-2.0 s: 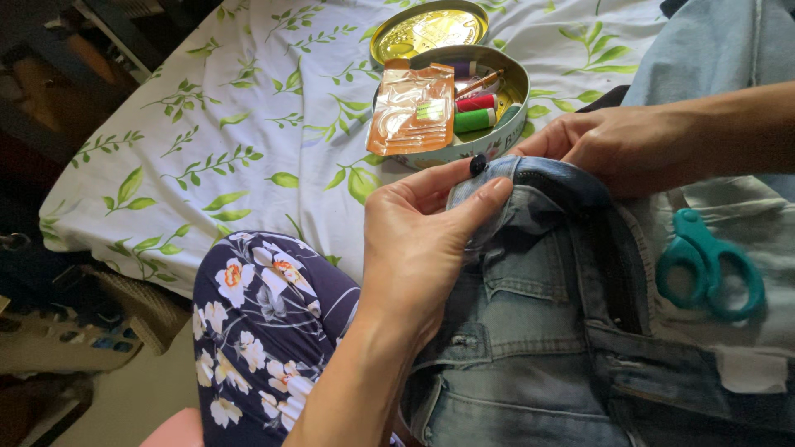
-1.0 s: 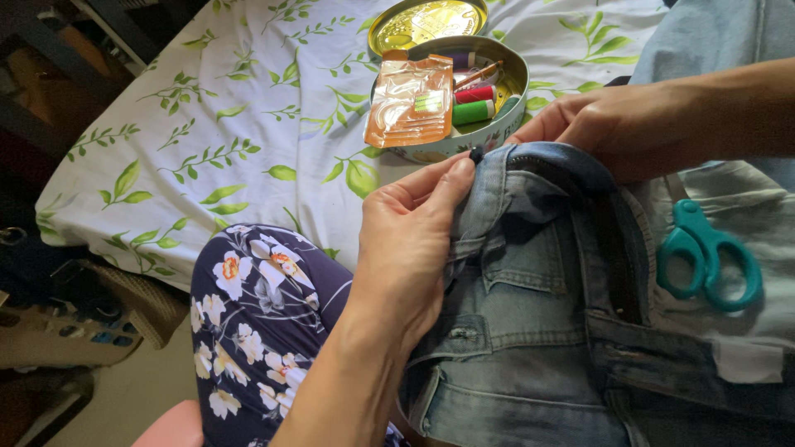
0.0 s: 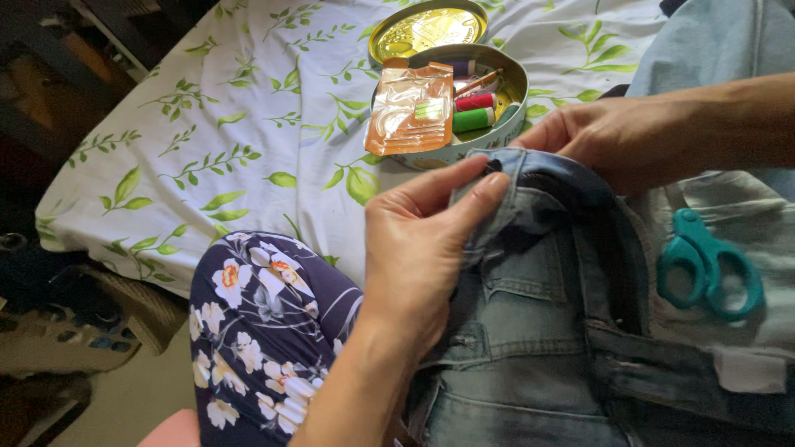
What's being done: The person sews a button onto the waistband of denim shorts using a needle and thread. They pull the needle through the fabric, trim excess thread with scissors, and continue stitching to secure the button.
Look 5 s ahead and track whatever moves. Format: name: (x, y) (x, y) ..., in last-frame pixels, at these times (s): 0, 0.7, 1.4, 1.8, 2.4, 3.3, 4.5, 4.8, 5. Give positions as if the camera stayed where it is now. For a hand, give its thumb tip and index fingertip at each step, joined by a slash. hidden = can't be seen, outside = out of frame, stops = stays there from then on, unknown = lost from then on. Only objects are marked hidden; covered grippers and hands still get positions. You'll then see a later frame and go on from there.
black button: (493, 166) (482, 175) (478, 174) (467, 178) (453, 183) (469, 181) stops
left hand: (499, 185)/(493, 158) (502, 186)/(483, 161) (491, 184)/(476, 162) (487, 199)/(471, 174) (478, 210)/(456, 177) (472, 192)/(469, 164) (471, 190)/(462, 174) (472, 193)/(455, 171) (469, 191)/(455, 170)
right hand: (528, 187)/(493, 194) (508, 177)/(496, 167) (498, 159)/(479, 140) (490, 176)/(482, 162) (506, 156)/(513, 147) (499, 165)/(498, 186) (482, 168)/(515, 187) (495, 165)/(532, 181) (491, 164)/(527, 181)

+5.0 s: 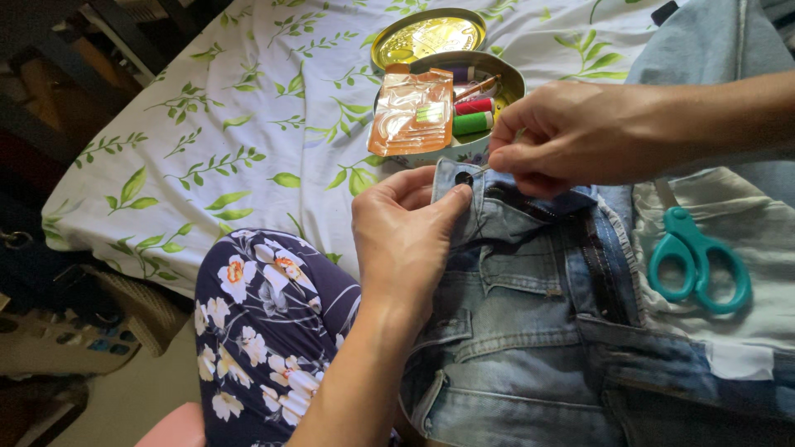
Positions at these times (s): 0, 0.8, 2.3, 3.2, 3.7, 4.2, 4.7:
left hand: (467, 189)/(452, 170) (469, 195)/(456, 178) (462, 191)/(455, 181) (468, 188)/(461, 180) (466, 182)/(461, 175) (481, 177)/(473, 161) (468, 183)/(460, 168)
right hand: (487, 164)/(521, 181) (492, 173)/(522, 178) (481, 188)/(495, 171) (486, 185)/(499, 183) (487, 177)/(507, 167) (488, 173)/(504, 170) (503, 184)/(502, 199)

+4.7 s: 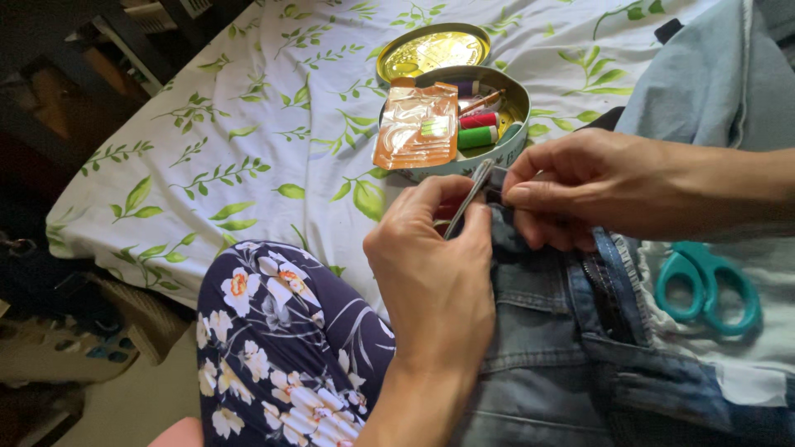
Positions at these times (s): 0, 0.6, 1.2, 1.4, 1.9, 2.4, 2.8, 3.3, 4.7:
left hand: (478, 196)/(470, 180) (478, 200)/(479, 183) (497, 210)/(507, 185) (500, 216)/(511, 190) (483, 196)/(480, 174) (470, 222)/(479, 197) (476, 268)/(487, 240) (483, 272)/(489, 249) (468, 234)/(473, 218)
right hand: (512, 195)/(511, 209) (511, 188)/(505, 199) (526, 197)/(500, 196) (533, 205)/(504, 205) (516, 199)/(501, 202) (501, 230)/(486, 230) (500, 263)/(491, 246) (502, 267)/(491, 250) (501, 230)/(499, 231)

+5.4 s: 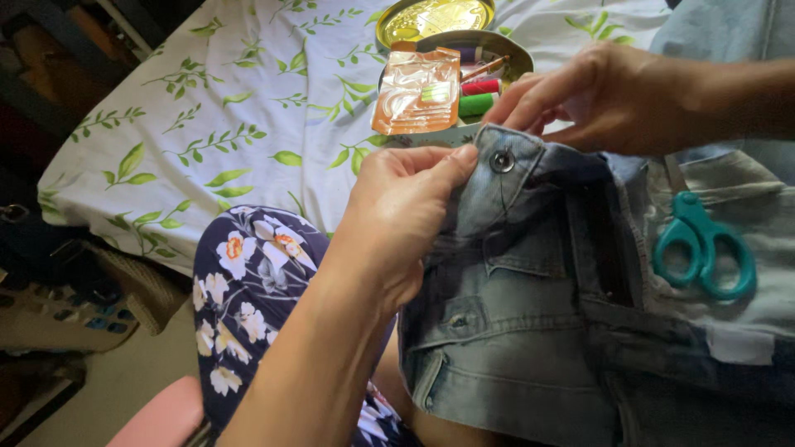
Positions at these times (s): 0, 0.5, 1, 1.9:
black button: (502, 161) (507, 200) (500, 200) (490, 189)
left hand: (474, 149)/(494, 169) (474, 189)/(497, 219) (473, 188)/(499, 207) (466, 182)/(485, 197)
right hand: (535, 158)/(507, 158) (542, 194)/(514, 194) (530, 209)/(505, 207) (560, 117)/(546, 97)

